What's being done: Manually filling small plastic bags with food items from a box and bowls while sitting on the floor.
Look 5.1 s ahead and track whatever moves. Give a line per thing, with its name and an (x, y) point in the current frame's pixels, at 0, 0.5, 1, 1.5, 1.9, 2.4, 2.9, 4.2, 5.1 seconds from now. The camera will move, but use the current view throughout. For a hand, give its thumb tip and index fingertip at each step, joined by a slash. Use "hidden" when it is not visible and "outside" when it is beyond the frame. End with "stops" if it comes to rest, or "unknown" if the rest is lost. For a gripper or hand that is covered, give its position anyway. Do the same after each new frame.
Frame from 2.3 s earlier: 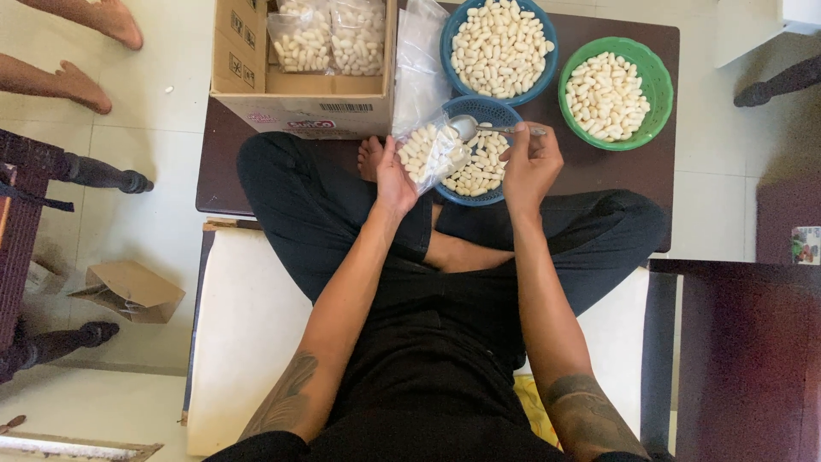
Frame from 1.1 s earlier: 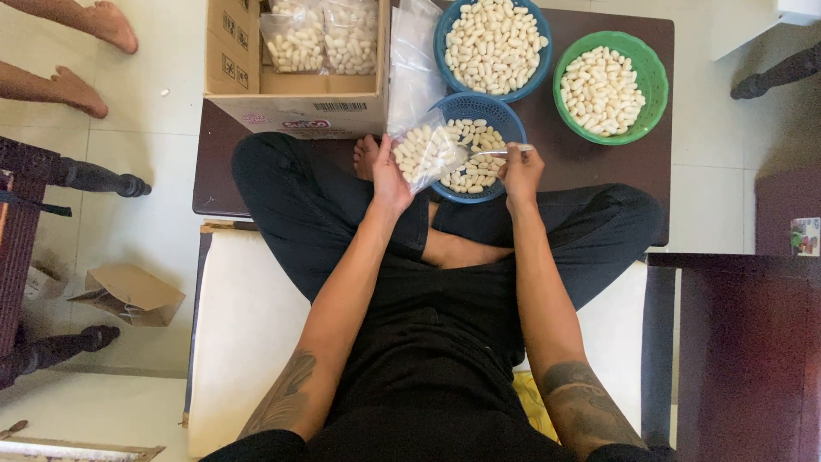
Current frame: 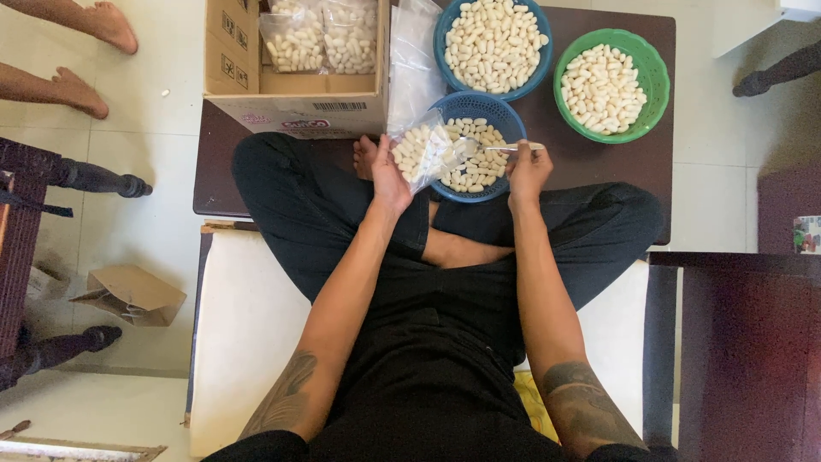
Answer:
metal spoon: (494, 148) (499, 120) (473, 115) (499, 154) hidden hidden hidden (503, 155) (503, 155)
clear plastic bag of white food pieces: (423, 151) (425, 150) (426, 153) (421, 150) (428, 151) (447, 152) (452, 160) (456, 162) (461, 167)
left hand: (387, 129)/(410, 129) (380, 130)/(409, 126) (385, 132)/(414, 129) (382, 131)/(410, 126) (401, 139)/(417, 130) (422, 149)/(430, 135) (459, 180)/(452, 161) (453, 175)/(448, 157) (459, 171)/(453, 151)
right hand: (522, 143)/(517, 145) (542, 116)/(534, 117) (506, 117)/(496, 119) (525, 145)/(523, 149) (477, 151)/(492, 135) (461, 147)/(470, 129) (460, 158)/(452, 139) (467, 174)/(477, 161) (466, 162)/(473, 151)

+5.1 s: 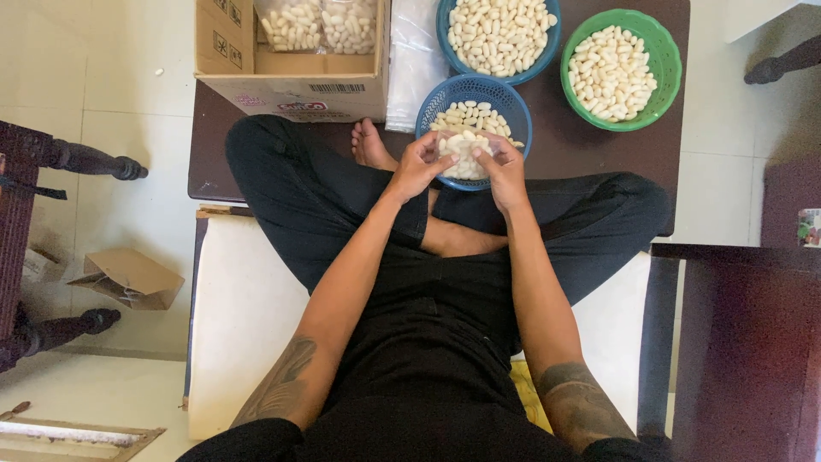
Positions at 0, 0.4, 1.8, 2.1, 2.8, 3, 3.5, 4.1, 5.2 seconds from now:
right hand: (468, 150)/(476, 138) (466, 150)/(473, 140) (494, 138)/(487, 136) (462, 163)/(473, 133) (457, 167)/(467, 143) (461, 160)/(469, 141) (460, 158)/(468, 143) (456, 164)/(464, 152) (469, 152)/(476, 134)

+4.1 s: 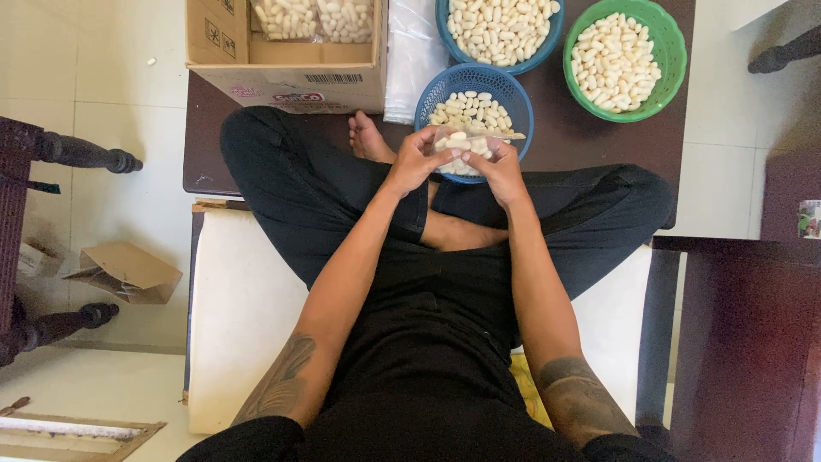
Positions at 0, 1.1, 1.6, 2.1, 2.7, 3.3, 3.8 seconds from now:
left hand: (462, 153)/(456, 133) (457, 159)/(456, 140) (458, 160)/(455, 140) (445, 157)/(446, 145) (455, 149)/(450, 136) stops
right hand: (457, 156)/(465, 143) (470, 143)/(477, 124) (454, 158)/(468, 125) (459, 155)/(472, 137) (457, 158)/(468, 137) (454, 157)/(466, 133) (457, 150)/(464, 140)

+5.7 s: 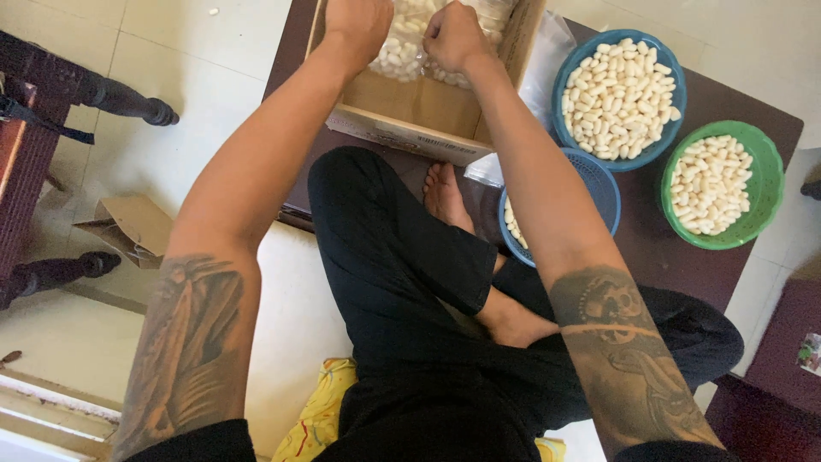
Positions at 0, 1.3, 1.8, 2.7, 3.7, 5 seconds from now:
clear plastic bag of white food pieces: (400, 49) (389, 46) (391, 52) (404, 66) (388, 93) (365, 84)
left hand: (385, 23)/(374, 19) (373, 62)/(365, 69) (375, 68)/(369, 70) (392, 66)/(388, 70) (371, 113)/(367, 103) (364, 43)/(380, 38)
right hand: (436, 44)/(427, 49) (409, 80)/(398, 57) (408, 83)/(396, 65) (417, 73)/(405, 66) (413, 89)/(409, 87) (383, 124)/(393, 124)

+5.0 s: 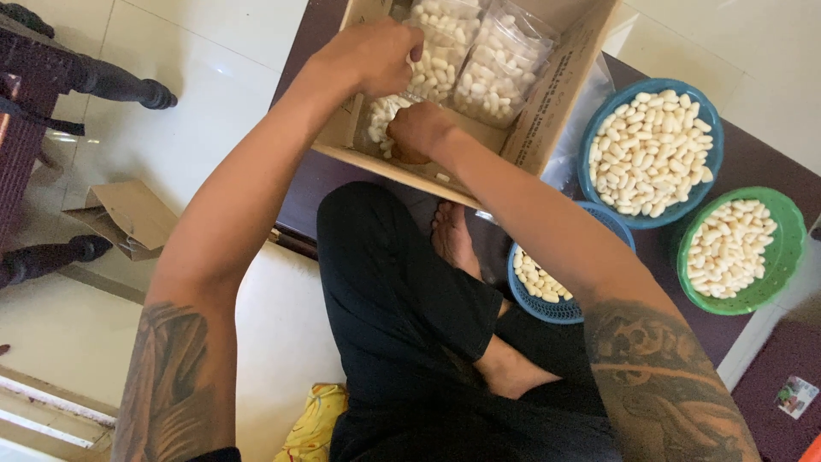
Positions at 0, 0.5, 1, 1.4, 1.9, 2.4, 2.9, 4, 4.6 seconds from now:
clear plastic bag of white food pieces: (391, 118) (409, 127) (431, 109) (415, 90) (411, 81) stops
left hand: (393, 67)/(411, 60) (400, 146)/(394, 85) (409, 97)/(406, 115) (470, 67)/(459, 90) (409, 158)/(389, 153) (451, 133)/(436, 139) (444, 135)/(440, 141) (534, 310)/(536, 310) (545, 330)/(544, 332)
right hand: (403, 146)/(413, 144) (429, 129)/(441, 130) (474, 106)/(468, 94) (470, 141)/(479, 147) (475, 129)/(474, 135) (491, 128)/(487, 126) (476, 125)/(476, 134) (568, 306)/(560, 300) outside/(644, 460)

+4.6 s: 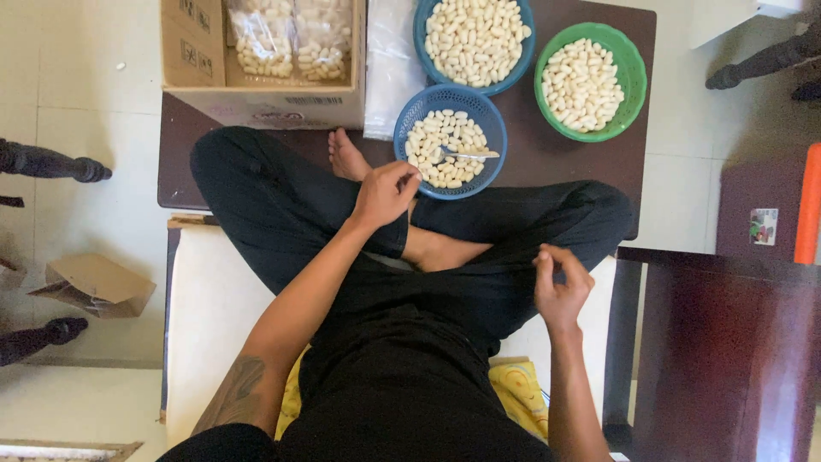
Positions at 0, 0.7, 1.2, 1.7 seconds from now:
left hand: (417, 177)/(418, 180) (415, 178)/(414, 180) (396, 112)/(394, 88) (396, 120)/(398, 110)
right hand: (548, 250)/(540, 248) (436, 185)/(433, 186) (442, 169)/(437, 169) (444, 171)/(447, 162)

